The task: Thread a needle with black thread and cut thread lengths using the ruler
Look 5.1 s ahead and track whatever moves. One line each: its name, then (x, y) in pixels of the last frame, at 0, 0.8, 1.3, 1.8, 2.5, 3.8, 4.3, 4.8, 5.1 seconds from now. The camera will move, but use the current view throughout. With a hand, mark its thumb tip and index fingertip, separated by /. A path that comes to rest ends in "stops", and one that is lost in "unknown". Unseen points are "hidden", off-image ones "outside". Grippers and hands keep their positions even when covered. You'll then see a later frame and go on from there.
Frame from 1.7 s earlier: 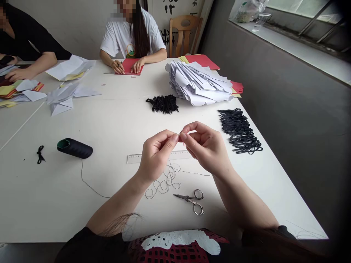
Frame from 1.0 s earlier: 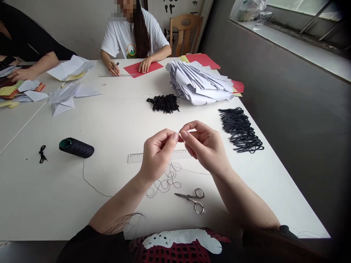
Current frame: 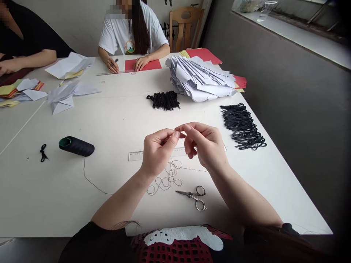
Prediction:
left hand: (179, 132)/(185, 140) (182, 132)/(182, 143) (185, 134)/(181, 142) (185, 149)/(184, 152) (174, 153)/(172, 155) (177, 155)/(175, 157) (177, 156)/(175, 158) stops
right hand: (182, 125)/(176, 133) (179, 128)/(181, 134) (190, 117)/(193, 122) (205, 103)/(209, 108) (197, 113)/(195, 111) (178, 145)/(179, 146) (184, 134)/(187, 135) (187, 129)/(190, 132) (188, 128)/(191, 131)

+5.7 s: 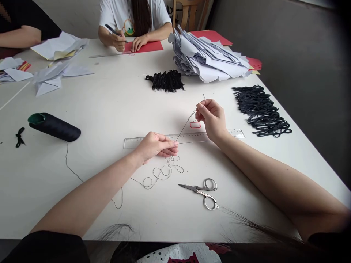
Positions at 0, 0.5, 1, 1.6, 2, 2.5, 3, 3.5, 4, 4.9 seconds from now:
small metal scissors: (202, 191) (202, 191) (200, 191) (198, 168) (191, 161) (190, 159) (189, 159) (190, 159) (194, 152) hidden
left hand: (183, 143)/(177, 148) (184, 143)/(177, 148) (184, 144)/(177, 149) (183, 144)/(177, 149) (183, 144)/(178, 149) (182, 143)/(178, 148) (182, 143)/(178, 148) (182, 143)/(178, 148) (180, 135)/(181, 138) (183, 136)/(186, 143)
right hand: (196, 103)/(200, 109) (194, 111)/(194, 111) (215, 200)/(207, 189) (202, 182)/(207, 176) (193, 174)/(204, 170) (189, 170)/(199, 168) (189, 169)/(201, 167) (195, 167)/(197, 167) (202, 153)/(194, 149) (178, 144)/(178, 148)

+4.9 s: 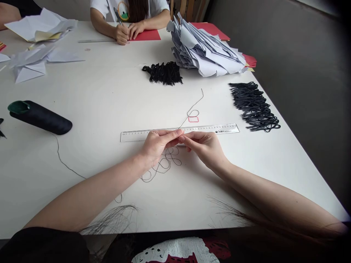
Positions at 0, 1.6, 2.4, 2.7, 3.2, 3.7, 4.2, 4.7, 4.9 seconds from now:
sewing needle: hidden hidden hidden hidden (160, 107) (174, 121) (174, 126) (169, 121) (172, 124)
cut piece of black thread: (192, 113) hidden hidden hidden (283, 154) stops
cut piece of black thread: hidden (130, 109) (156, 112) (160, 113) (172, 114) (149, 111) stops
left hand: (184, 128)/(186, 136) (49, 58)/(53, 58) (136, 84)/(133, 83) (150, 94)/(149, 99) (157, 112)/(157, 114) (173, 119)/(175, 124) (175, 128)/(176, 132) (172, 126)/(174, 130) (173, 128)/(175, 133)

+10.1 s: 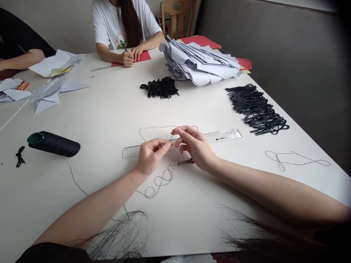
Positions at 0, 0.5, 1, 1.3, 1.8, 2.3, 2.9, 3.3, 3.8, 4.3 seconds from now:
long black thread from spool: (163, 179) (163, 179) (163, 179) (163, 179) (163, 179) (160, 181) (156, 180) (153, 178) (152, 182) (165, 172)
left hand: (171, 143)/(174, 145) (172, 144)/(175, 149) (171, 143)/(174, 149) (172, 144)/(174, 149) (169, 140)/(168, 148) (177, 147)/(176, 151) (170, 169)/(166, 172) (159, 147)/(159, 129) (182, 154)/(176, 157) (176, 152)/(171, 156)
right hand: (176, 129)/(174, 133) (169, 139)/(172, 143) (169, 139)/(171, 143) (170, 137)/(173, 142) (178, 126)/(181, 133) (227, 84)/(232, 87) (273, 76)/(286, 64) (226, 98)/(230, 102) (195, 116)/(198, 122) (217, 82)/(222, 87)

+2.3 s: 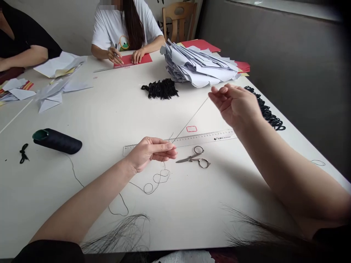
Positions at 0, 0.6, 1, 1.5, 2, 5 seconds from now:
small metal scissors: (195, 157) (195, 157) (195, 157) (195, 157) (195, 157) (200, 175)
long black thread from spool: (159, 178) (155, 177) (152, 173) (152, 176) (164, 168) (227, 159)
left hand: (175, 144)/(175, 148) (169, 165)/(165, 168) (159, 144)/(159, 128) (180, 150)/(175, 154) (175, 148)/(170, 153) (188, 178)/(187, 179)
right hand: (224, 86)/(228, 89) (268, 78)/(280, 67) (221, 98)/(224, 101) (191, 114)/(195, 120) (214, 84)/(219, 88) (279, 41)/(292, 44)

